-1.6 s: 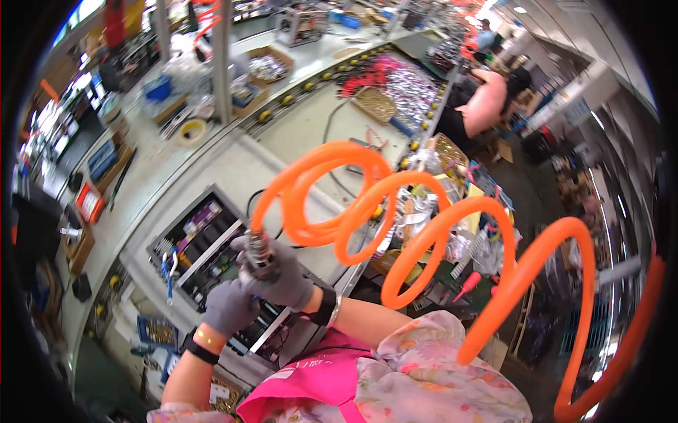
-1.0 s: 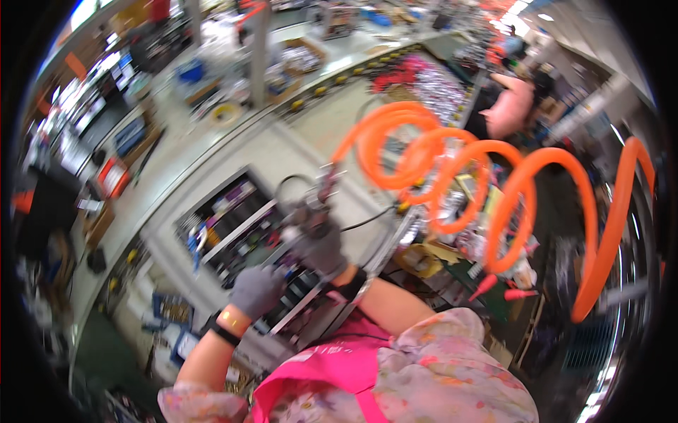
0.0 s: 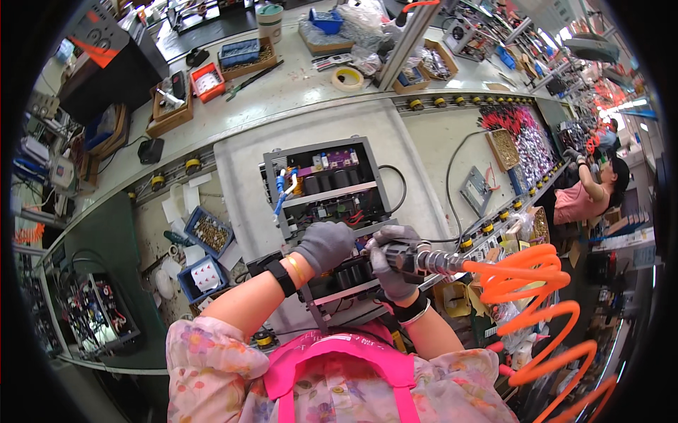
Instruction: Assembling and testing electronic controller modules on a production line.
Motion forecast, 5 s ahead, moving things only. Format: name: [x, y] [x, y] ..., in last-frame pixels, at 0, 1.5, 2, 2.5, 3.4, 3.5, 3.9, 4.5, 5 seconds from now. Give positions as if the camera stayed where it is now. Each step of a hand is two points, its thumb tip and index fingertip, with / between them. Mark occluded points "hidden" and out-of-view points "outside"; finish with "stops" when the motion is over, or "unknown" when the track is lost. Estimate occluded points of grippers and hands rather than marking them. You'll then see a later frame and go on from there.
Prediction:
pneumatic screwdriver with orange coiled hose: [408, 259] [442, 300] [527, 236] [456, 135] [395, 134] [391, 130] [389, 130] [374, 137] [380, 140]
white wire with blue-sleeved terminal: [282, 182] [282, 182] [290, 186] [346, 155] [339, 160] [339, 162] [343, 162] hidden hidden
left hand: [344, 241]/[340, 241] [313, 257]/[330, 268] [277, 209]/[297, 197] [353, 167]/[340, 166] [333, 171]/[331, 159] [330, 165]/[329, 154] [333, 156]/[330, 155] [340, 154]/[336, 155] [343, 156]/[340, 154]
right hand: [367, 250]/[384, 229] [403, 297]/[429, 247] [530, 237]/[552, 164] [429, 131]/[445, 97] [360, 138]/[369, 113] [357, 137]/[366, 113] [352, 135]/[362, 118] [344, 141]/[351, 122] [348, 146]/[355, 125]

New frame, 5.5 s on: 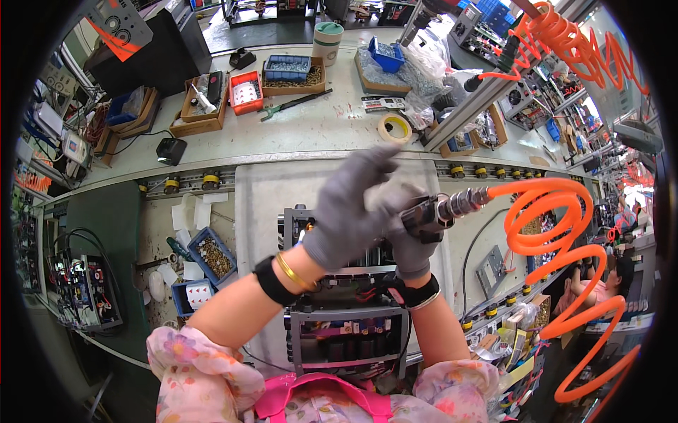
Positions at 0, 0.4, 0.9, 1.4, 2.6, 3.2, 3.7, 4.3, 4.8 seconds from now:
pneumatic screwdriver with orange coiled hose: [424, 215] [445, 198] [451, 206] [478, 235] [517, 294] [530, 309] [530, 313] [531, 312] [527, 305]
left hand: [400, 194]/[393, 153] [442, 220]/[461, 181] [450, 235]/[462, 196] [376, 210]/[372, 209] [379, 219]/[377, 219] [368, 221]/[367, 218] [360, 221]/[360, 217] [353, 228]/[352, 223] [359, 225]/[358, 223]
right hand: [386, 214]/[406, 188] [381, 218]/[400, 192] [386, 213]/[406, 189] [460, 225]/[479, 196] [521, 289]/[535, 263] [530, 305]/[545, 275] [522, 305]/[543, 279] [525, 306]/[542, 280] [520, 300]/[535, 275]

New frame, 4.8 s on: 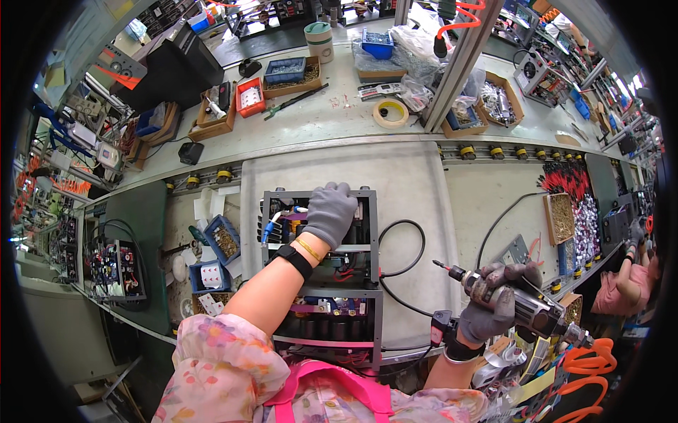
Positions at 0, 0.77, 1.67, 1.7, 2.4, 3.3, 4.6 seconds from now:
pneumatic screwdriver with orange coiled hose: [517, 302] [512, 324] outside outside outside [216, 383] [310, 406]
left hand: [345, 208]/[344, 206] [175, 265]/[171, 257] [217, 312]/[218, 311] [216, 312]/[217, 311] [225, 326]/[238, 330] [253, 300]/[266, 318] [194, 258]/[239, 282]
right hand: [505, 294]/[532, 262] [509, 325]/[529, 284] outside outside outside/[260, 399] [209, 411]/[239, 353] [318, 411]/[296, 383]

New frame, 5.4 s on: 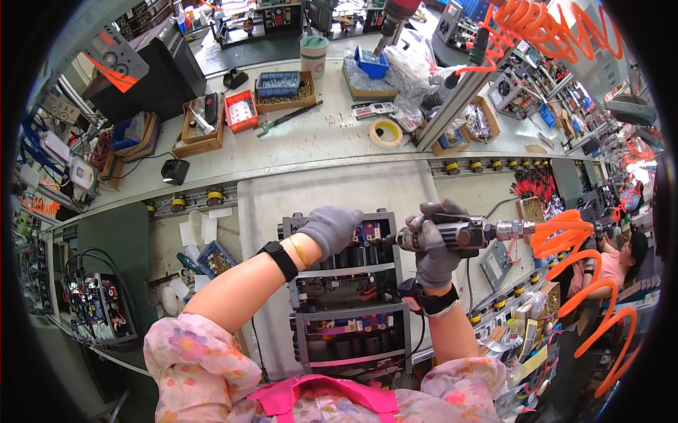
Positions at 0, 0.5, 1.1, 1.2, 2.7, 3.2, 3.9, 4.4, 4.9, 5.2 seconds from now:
pneumatic screwdriver with orange coiled hose: [450, 236] [440, 235] [428, 224] [426, 225] [431, 218] [452, 256] [480, 256] [445, 233] [417, 218] [409, 216]
white wire with blue-sleeved terminal: [299, 248] [299, 248] [299, 248] [299, 248] [299, 248] [299, 248] [299, 248] [356, 239] stops
left hand: [348, 233]/[348, 223] [347, 232]/[343, 226] [349, 227]/[347, 217] [350, 226]/[348, 217] [323, 212]/[327, 206] [332, 239]/[347, 257] [288, 255]/[299, 236] [351, 250]/[345, 234] [341, 244]/[336, 233] [339, 241]/[339, 232]
right hand: [427, 225]/[448, 201] [415, 227]/[436, 205] [398, 220]/[418, 195] [396, 220]/[416, 195] [393, 215]/[412, 183] [440, 255]/[456, 200] [477, 248]/[495, 209] [421, 225]/[441, 193] [381, 219]/[398, 190] [372, 216]/[389, 189]

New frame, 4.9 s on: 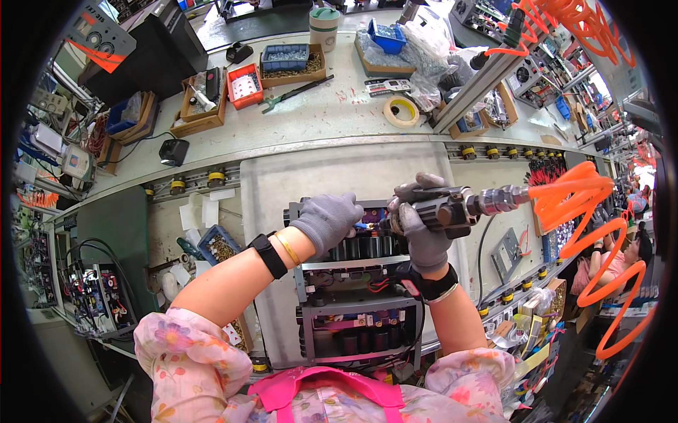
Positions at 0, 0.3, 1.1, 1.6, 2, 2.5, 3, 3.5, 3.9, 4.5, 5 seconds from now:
pneumatic screwdriver with orange coiled hose: [440, 210] [432, 206] [414, 208] [536, 311] [495, 342] [498, 343] [457, 309] [487, 382] [482, 359] [467, 322] [475, 324]
left hand: [352, 231]/[347, 220] [350, 228]/[351, 219] [348, 213]/[354, 198] [268, 336]/[265, 316] [287, 369]/[286, 344] [292, 376]/[286, 357] [285, 367]/[291, 355] [287, 364]/[292, 352] [295, 369]/[293, 352] [270, 362]/[271, 350] [286, 373]/[282, 358]
right hand: [400, 209]/[420, 177] [389, 205]/[409, 176] [368, 209]/[383, 183] [526, 329]/[546, 305] [492, 342]/[504, 342] [494, 347]/[505, 345] [454, 332]/[461, 329] [482, 396]/[490, 391] [484, 369]/[496, 364] [471, 339]/[485, 339] [477, 401]/[486, 401]

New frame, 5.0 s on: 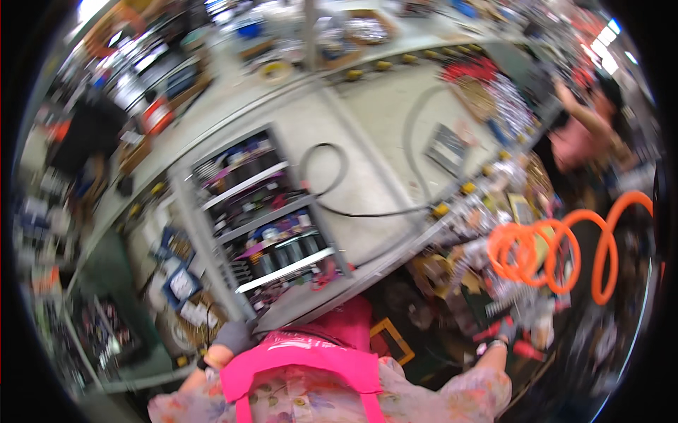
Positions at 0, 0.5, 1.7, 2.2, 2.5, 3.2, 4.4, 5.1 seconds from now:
red squeeze bottle: [492, 331] [490, 333] [201, 164] [198, 169] [262, 151] [291, 164] [216, 219] [190, 210]
left hand: [260, 338]/[255, 325] [267, 340]/[260, 332] [271, 338]/[263, 331] [270, 337]/[261, 329] [266, 336]/[259, 329] [268, 338]/[258, 331] [220, 276]/[218, 268] [220, 227]/[225, 223]
right hand: [504, 318]/[515, 316] [493, 328]/[506, 316] [210, 169]/[209, 149] [212, 173]/[208, 152] [304, 157]/[317, 128] [315, 174]/[326, 152] [269, 222]/[252, 211] [240, 219]/[235, 193]

